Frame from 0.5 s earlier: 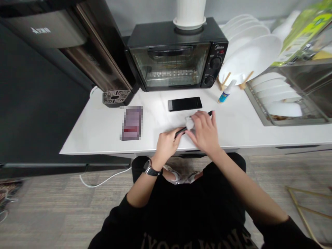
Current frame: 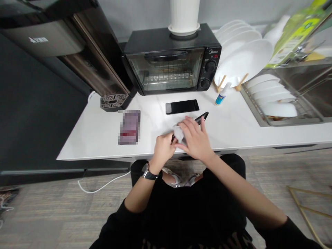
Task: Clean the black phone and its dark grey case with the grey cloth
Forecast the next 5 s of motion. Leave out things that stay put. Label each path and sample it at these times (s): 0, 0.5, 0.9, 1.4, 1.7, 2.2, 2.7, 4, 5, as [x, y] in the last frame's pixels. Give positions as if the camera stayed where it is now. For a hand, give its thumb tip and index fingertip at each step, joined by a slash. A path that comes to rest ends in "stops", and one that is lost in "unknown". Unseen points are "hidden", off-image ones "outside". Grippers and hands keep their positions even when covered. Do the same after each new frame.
grey cloth: [179, 132] [173, 138] [175, 141] [181, 134] [200, 122] [185, 128] [177, 135] [201, 117] [181, 130]
left hand: [178, 137]/[179, 137] [179, 137]/[179, 139] [178, 138]/[179, 138] [179, 137]/[181, 136] [181, 135]/[183, 134] [179, 136]/[181, 136] [179, 137]/[179, 140] [181, 135]/[183, 131] [179, 137]/[180, 138]
right hand: [175, 142]/[179, 123] [168, 149]/[173, 127] [166, 151]/[175, 127] [171, 147]/[181, 124] [186, 133]/[195, 114] [178, 138]/[185, 119] [171, 145]/[176, 124] [189, 128]/[196, 112] [174, 141]/[180, 121]

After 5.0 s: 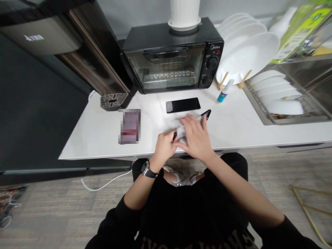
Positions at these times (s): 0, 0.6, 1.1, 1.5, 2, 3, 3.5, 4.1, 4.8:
grey cloth: [182, 129] [199, 118] [193, 120] [170, 141] [167, 141] [173, 139] [185, 132] [172, 141] [211, 116]
left hand: [180, 137]/[180, 137] [182, 134]/[184, 131] [181, 134]/[182, 134] [180, 138]/[177, 141] [179, 136]/[176, 140] [177, 138]/[179, 139] [179, 135]/[182, 134] [176, 137]/[178, 140] [186, 128]/[186, 130]
right hand: [175, 140]/[180, 120] [187, 129]/[194, 112] [184, 129]/[191, 113] [163, 156]/[169, 130] [157, 158]/[163, 132] [164, 156]/[172, 129] [174, 145]/[183, 123] [171, 148]/[168, 131] [219, 115]/[209, 122]

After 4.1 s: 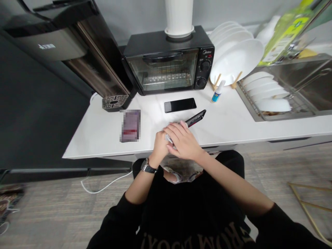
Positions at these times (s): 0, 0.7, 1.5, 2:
grey cloth: [170, 138] [205, 114] [174, 122] [180, 114]
left hand: [174, 135]/[176, 137] [183, 125]/[183, 128] [182, 127]/[184, 129] [183, 127]/[185, 127]
right hand: [169, 144]/[166, 128] [212, 112]/[204, 119] [179, 121]/[180, 119] [175, 117]/[177, 116]

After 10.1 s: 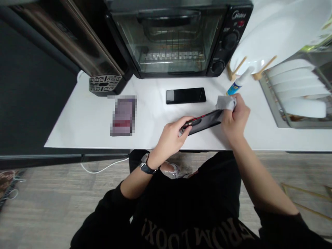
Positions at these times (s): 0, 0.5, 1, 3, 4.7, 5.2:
grey cloth: [226, 104] [217, 124] [209, 124] [197, 125] [205, 123] [182, 141]
left hand: [190, 128]/[194, 120] [184, 136]/[196, 132] [185, 134]/[192, 133] [187, 134]/[189, 133] [189, 133]/[193, 130] [191, 135]/[187, 139]
right hand: [230, 101]/[223, 103] [214, 129]/[210, 119] [208, 128]/[209, 108] [175, 149]/[182, 119] [187, 141]/[191, 112] [165, 164]/[170, 123]

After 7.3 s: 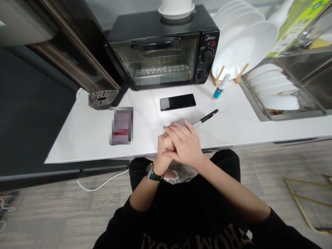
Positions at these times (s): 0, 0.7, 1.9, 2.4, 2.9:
grey cloth: [189, 127] [192, 122] hidden [196, 122] [195, 124]
right hand: [160, 151]/[165, 128] [164, 133]/[161, 124] [176, 131]/[174, 120] [171, 136]/[169, 122] [170, 138]/[167, 125]

